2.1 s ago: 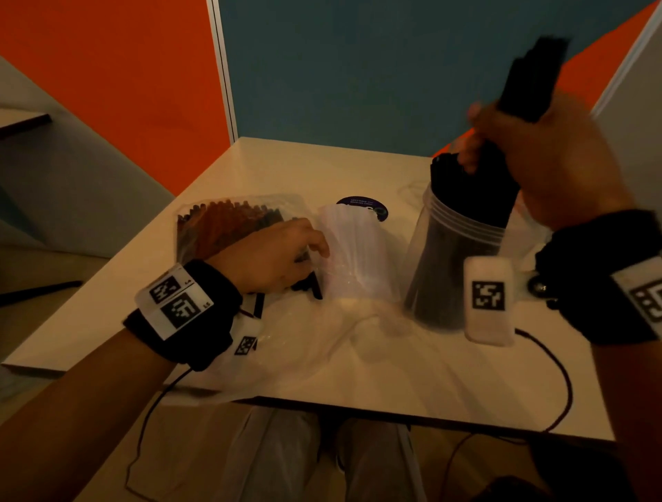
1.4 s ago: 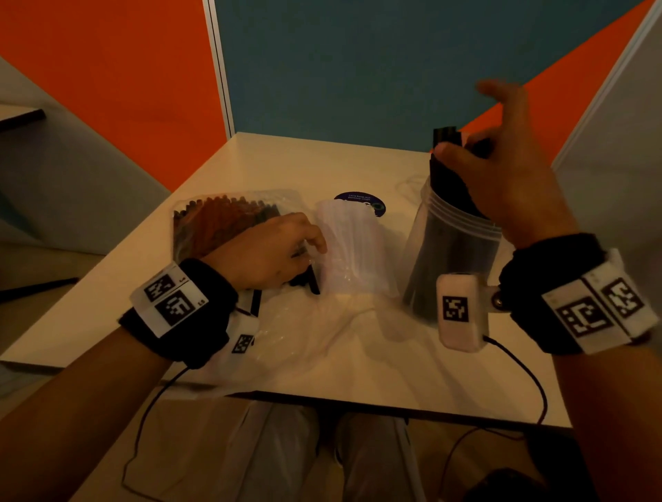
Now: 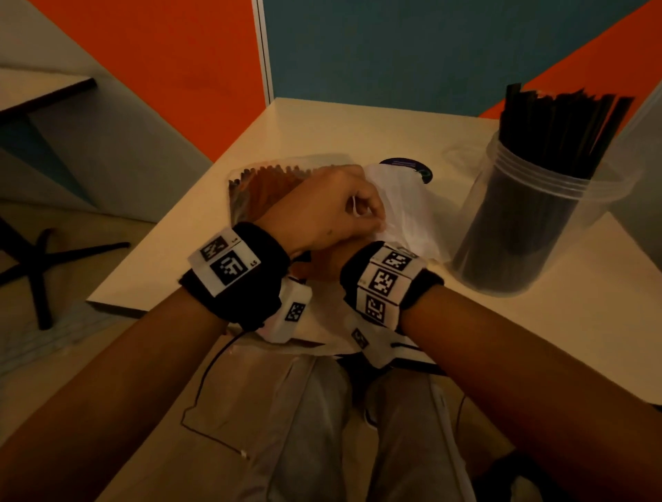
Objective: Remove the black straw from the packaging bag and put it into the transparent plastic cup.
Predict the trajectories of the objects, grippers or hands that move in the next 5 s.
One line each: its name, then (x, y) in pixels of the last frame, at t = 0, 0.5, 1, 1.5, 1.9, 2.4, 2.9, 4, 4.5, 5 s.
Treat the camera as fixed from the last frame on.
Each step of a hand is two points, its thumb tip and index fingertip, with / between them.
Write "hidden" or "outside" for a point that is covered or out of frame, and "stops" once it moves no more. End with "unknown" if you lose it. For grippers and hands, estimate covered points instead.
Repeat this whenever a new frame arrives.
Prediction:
bunch of black straws: hidden hidden (323, 254) (419, 262) (427, 237) (378, 166) (382, 146) (362, 204) (372, 207) (446, 186)
left hand: (381, 222)/(385, 218) (381, 224)/(387, 217) (371, 208)/(378, 203) (360, 261)/(405, 219) (394, 240)/(418, 238) (384, 180)/(392, 179) (394, 221)/(379, 165) (391, 228)/(394, 227) (399, 239)/(402, 228) unknown

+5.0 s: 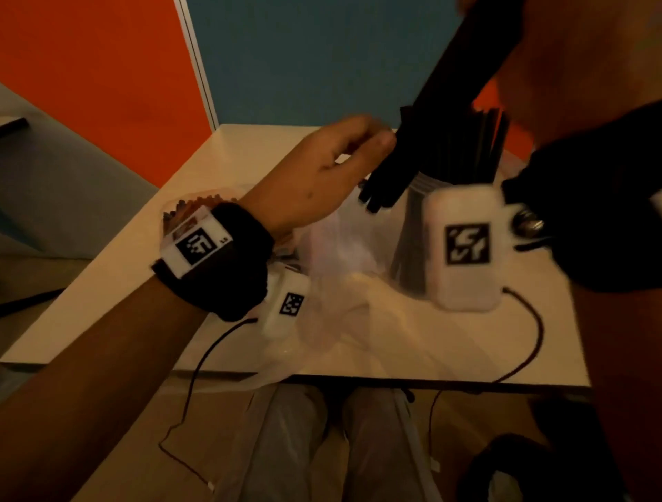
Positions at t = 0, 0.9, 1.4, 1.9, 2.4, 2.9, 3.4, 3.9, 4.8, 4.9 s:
bunch of black straws: (353, 205) (461, 163) hidden hidden hidden hidden hidden hidden hidden hidden

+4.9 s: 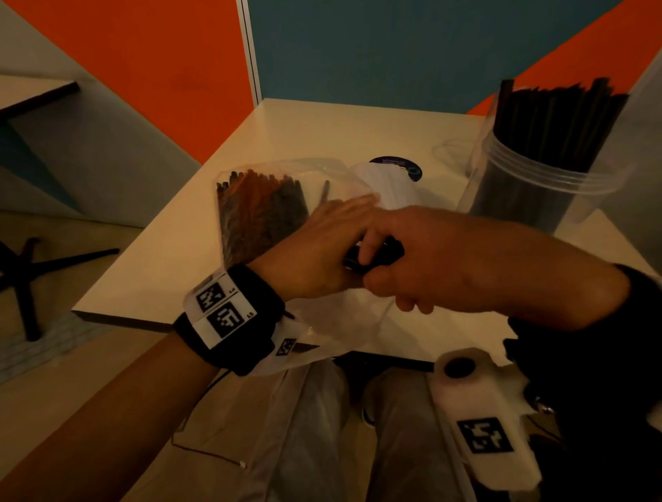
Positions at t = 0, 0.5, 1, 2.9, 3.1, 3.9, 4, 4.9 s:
bunch of black straws: (378, 254) (352, 179) (359, 166) hidden hidden (539, 139) (541, 135) hidden
left hand: (390, 275)/(405, 225) (376, 199)/(376, 184) (384, 243)/(371, 182) unknown
right hand: (350, 275)/(352, 271) (334, 217)/(337, 141) (340, 133)/(341, 126) unknown

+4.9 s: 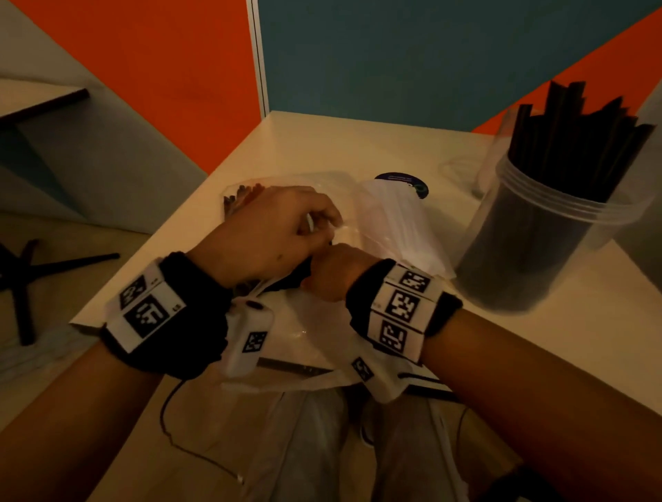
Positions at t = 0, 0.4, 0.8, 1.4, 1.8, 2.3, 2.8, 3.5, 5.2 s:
bunch of black straws: hidden hidden hidden (356, 270) (399, 273) (362, 197) (357, 199) (351, 217) hidden
left hand: (332, 231)/(343, 225) (330, 226)/(344, 223) (339, 230)/(349, 227) (339, 242)/(353, 230) (411, 292)/(433, 240) (388, 214)/(398, 197) (387, 222)/(398, 205) (386, 243)/(388, 201) unknown
right hand: (298, 276)/(307, 264) (303, 266)/(316, 250) (296, 267)/(310, 245) (372, 295)/(366, 269) (383, 291)/(387, 299) (461, 120)/(370, 182) (335, 156)/(341, 151) (312, 167)/(329, 153) unknown

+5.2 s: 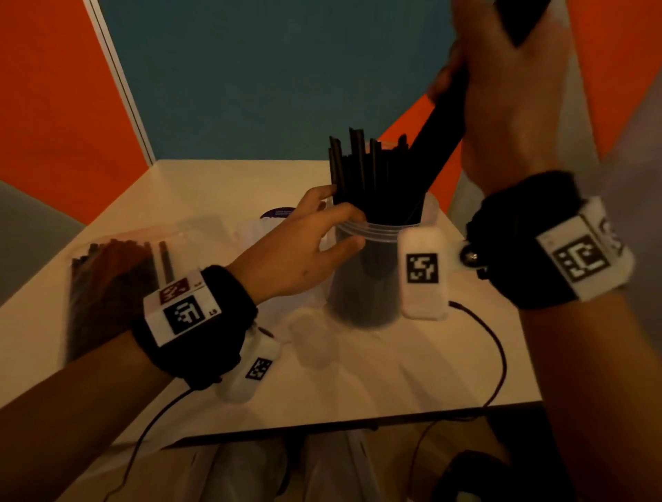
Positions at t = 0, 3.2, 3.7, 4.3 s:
bunch of black straws: hidden hidden (192, 330) (150, 272)

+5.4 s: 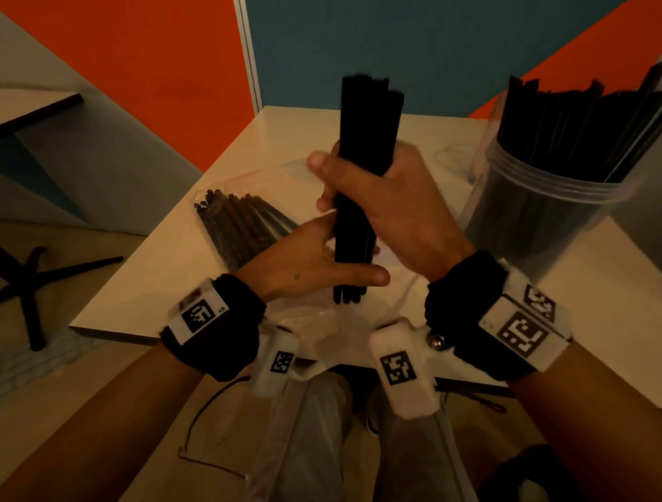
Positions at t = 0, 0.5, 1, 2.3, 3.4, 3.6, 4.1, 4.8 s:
bunch of black straws: (361, 186) hidden hidden (562, 109) hidden hidden hidden hidden

